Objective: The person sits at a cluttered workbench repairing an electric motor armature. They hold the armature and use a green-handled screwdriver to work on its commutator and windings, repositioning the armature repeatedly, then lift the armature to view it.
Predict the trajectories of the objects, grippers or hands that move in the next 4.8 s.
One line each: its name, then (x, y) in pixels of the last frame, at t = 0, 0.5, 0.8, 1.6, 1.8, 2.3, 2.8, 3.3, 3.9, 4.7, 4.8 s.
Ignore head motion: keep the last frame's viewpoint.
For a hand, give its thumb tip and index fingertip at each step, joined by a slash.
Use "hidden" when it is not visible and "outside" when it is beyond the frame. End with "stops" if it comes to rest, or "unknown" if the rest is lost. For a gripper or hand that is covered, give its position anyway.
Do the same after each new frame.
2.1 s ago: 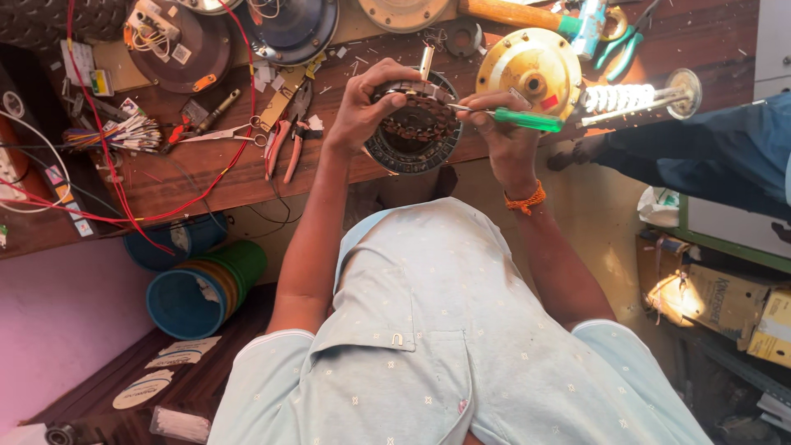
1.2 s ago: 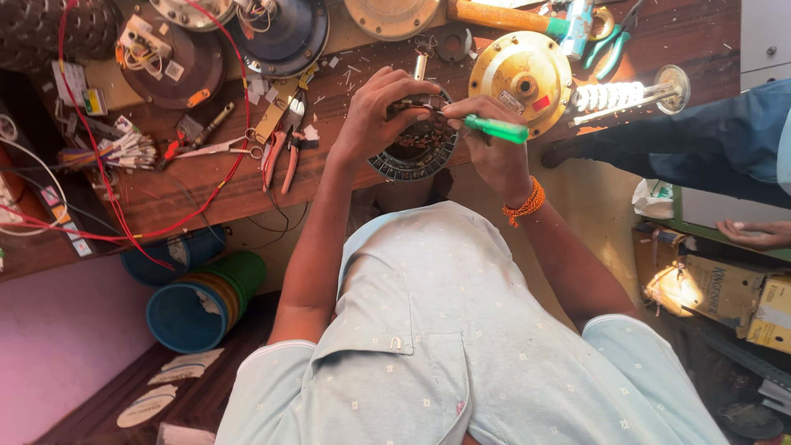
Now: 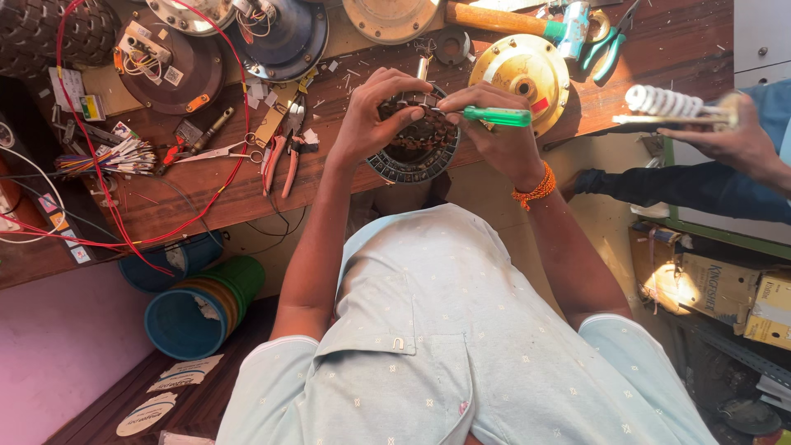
green-handled screwdriver: (484, 115) (475, 116) (479, 122) (493, 105) (487, 103) (469, 109) (469, 116) (512, 108) (493, 138) (510, 118) (544, 105)
left hand: (426, 115)/(426, 86) (421, 111)/(428, 85) (423, 111)/(428, 84) (406, 109)/(410, 82) (423, 110)/(427, 83) (422, 106)/(426, 83) (421, 108)/(426, 83) (425, 120)/(429, 88) (439, 119)/(451, 92) (441, 130)/(452, 84) (434, 130)/(448, 88)
right hand: (448, 117)/(447, 108) (449, 116)/(443, 106) (449, 119)/(443, 111) (460, 109)/(458, 99) (452, 108)/(448, 100) (441, 114)/(435, 104) (444, 117)/(436, 109) (475, 104)/(475, 97) (466, 125)/(464, 122) (473, 117)/(476, 106) (505, 100)/(506, 92)

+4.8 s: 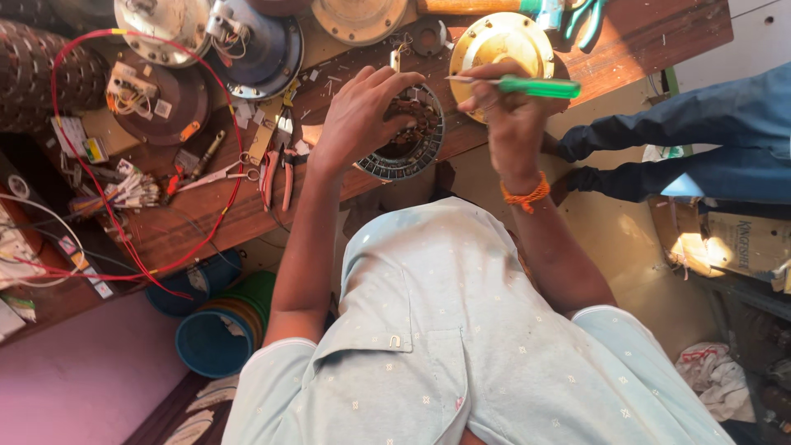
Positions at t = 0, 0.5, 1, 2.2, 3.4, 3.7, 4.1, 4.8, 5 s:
green-handled screwdriver: (514, 84) (553, 100) (485, 117) (435, 74) (416, 94) (421, 79) (428, 100) (459, 84) (460, 87)
motor armature with shaft: (403, 115) (394, 115) (386, 103) (369, 114) (368, 110) (369, 109) (370, 108) (379, 115) (386, 111)
left hand: (411, 124)/(419, 81) (400, 127)/(419, 125) (408, 131)/(404, 103) (385, 116)/(372, 85) (384, 109)/(369, 86) (386, 110)/(369, 87) (387, 111)/(371, 88) (404, 118)/(391, 87) (402, 121)/(397, 87)
right hand: (475, 84)/(474, 76) (520, 96)/(517, 92) (463, 132)/(456, 125) (407, 92)/(407, 59) (394, 101)/(387, 101) (398, 96)/(393, 92) (401, 105)/(399, 107) (429, 90)/(436, 79) (430, 95)/(435, 83)

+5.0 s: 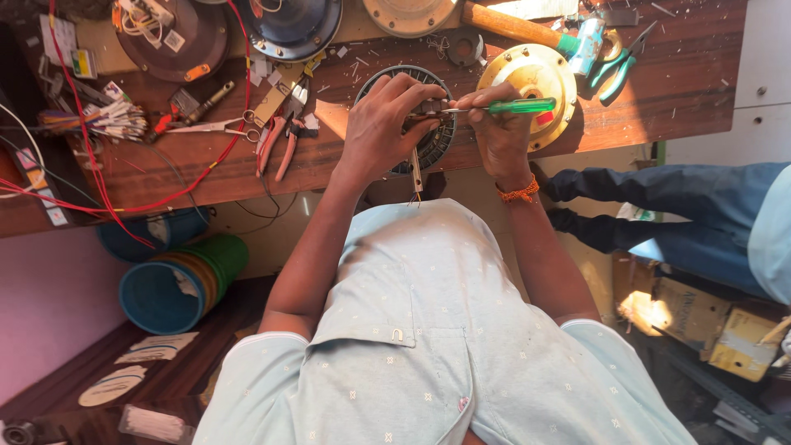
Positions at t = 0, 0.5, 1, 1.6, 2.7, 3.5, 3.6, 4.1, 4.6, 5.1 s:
green-handled screwdriver: (499, 108) (488, 106) (489, 118) (494, 105) (491, 99) (492, 94) (489, 94) (464, 105) (480, 101) (476, 104)
motor armature with shaft: (420, 111) (423, 106) (424, 106) (418, 106) (411, 107) (410, 103) (411, 102) (413, 99) (421, 94) (414, 100)
left hand: (433, 125)/(439, 91) (438, 119)/(438, 85) (439, 118)/(438, 90) (432, 114)/(429, 86) (425, 119)/(422, 80) (426, 117)/(427, 76) (427, 114)/(428, 75) (429, 109)/(430, 75) (434, 103)/(436, 74) (429, 109)/(429, 79)
right hand: (468, 108)/(476, 97) (455, 112)/(460, 102) (456, 115)/(460, 110) (463, 105)/(466, 99) (457, 102)/(459, 99) (455, 98)/(457, 93) (454, 98)/(455, 93) (442, 107)/(440, 99) (446, 101)/(449, 94) (445, 107)/(442, 101)

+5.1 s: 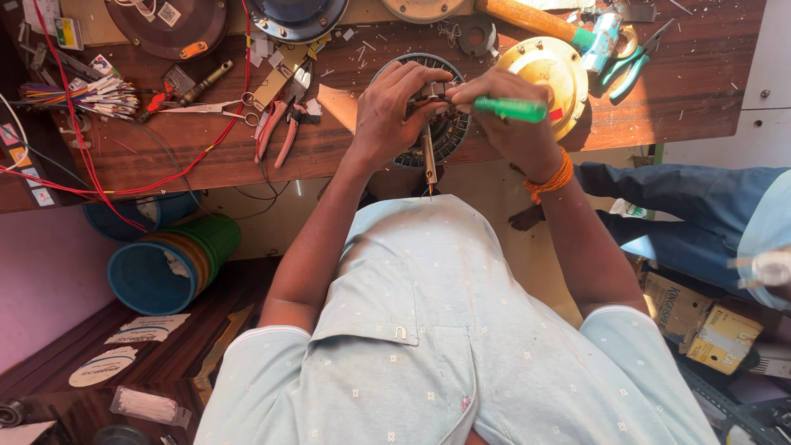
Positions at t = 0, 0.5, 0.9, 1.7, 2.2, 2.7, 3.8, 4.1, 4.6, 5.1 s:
green-handled screwdriver: (494, 106) (499, 113) (513, 107) (482, 115) (496, 95) (494, 101) (508, 110) (510, 107) (491, 136) (496, 122)
left hand: (443, 106)/(446, 75) (444, 106)/(444, 76) (433, 119)/(431, 83) (441, 108)/(445, 74) (441, 100)/(441, 70) (440, 97)/(438, 67) (433, 119)/(436, 79) (451, 117)/(457, 82) (446, 113)/(452, 82) (448, 111)/(452, 80)
right hand: (461, 106)/(458, 101) (466, 110)/(465, 105) (473, 110)/(478, 106) (457, 113)/(455, 103) (458, 99)/(457, 92) (461, 100)/(455, 95) (470, 113)/(473, 106) (471, 114)/(472, 105) (464, 123)/(460, 118) (473, 122)/(467, 113)

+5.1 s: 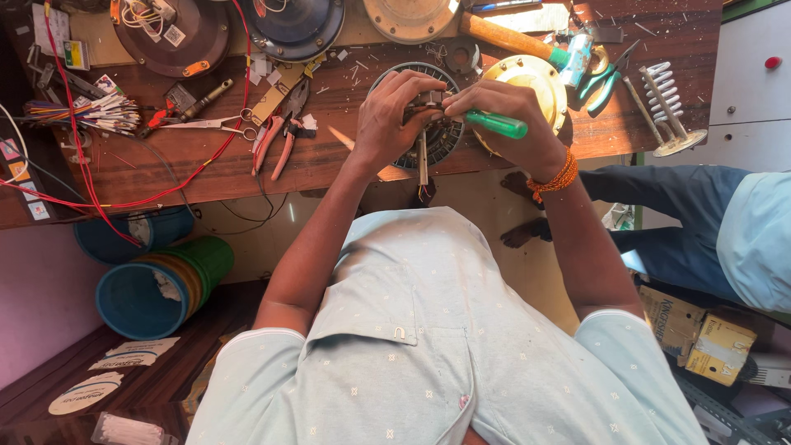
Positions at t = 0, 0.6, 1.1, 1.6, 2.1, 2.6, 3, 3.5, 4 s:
green-handled screwdriver: (482, 119) (485, 126) (530, 97) (494, 114) (490, 112) (466, 127) (475, 109) (487, 116) (522, 127)
left hand: (437, 114)/(440, 84) (436, 112)/(435, 82) (425, 111)/(420, 82) (433, 124)/(430, 86) (430, 117)/(430, 84) (436, 114)/(436, 82) (437, 113)/(435, 84) (437, 117)/(432, 85) (427, 127)/(428, 73)
right hand: (461, 120)/(455, 111) (468, 121)/(456, 112) (489, 99)/(491, 89) (458, 113)/(463, 110) (452, 113)/(458, 107) (445, 116)/(443, 113) (450, 112)/(452, 107) (453, 112)/(452, 109) (493, 119)/(496, 114)

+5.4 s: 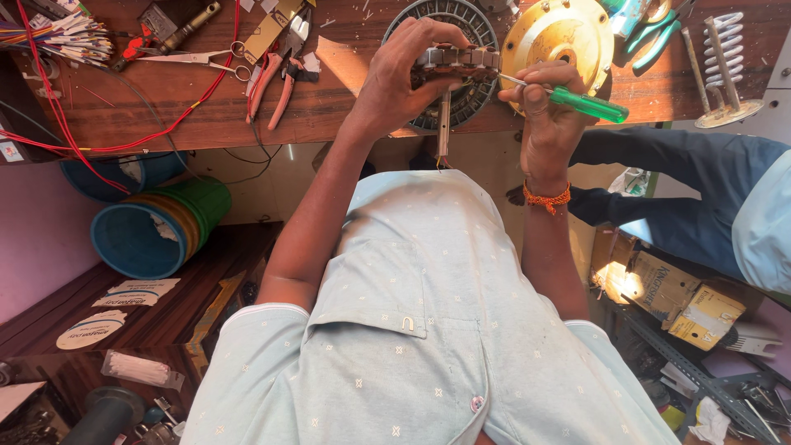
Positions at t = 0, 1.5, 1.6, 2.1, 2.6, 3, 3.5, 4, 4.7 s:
green-handled screwdriver: (564, 96) (528, 80) (539, 72) (554, 82) (551, 85) (541, 78) (540, 93) (544, 95) (547, 78)
left hand: (458, 85)/(460, 43) (460, 79)/(461, 42) (460, 79)/(460, 42) (460, 80)/(463, 37) (482, 82)/(486, 39) (481, 78)/(490, 38) (476, 78)/(487, 39) (485, 77)/(488, 39) (459, 80)/(457, 31)
right hand: (532, 86)/(531, 79) (482, 81)/(496, 74) (487, 76)/(502, 68) (501, 77)/(516, 72) (508, 79)/(520, 72) (499, 75)/(510, 67) (497, 78)/(505, 71) (500, 76)/(511, 76) (501, 69)/(509, 68)

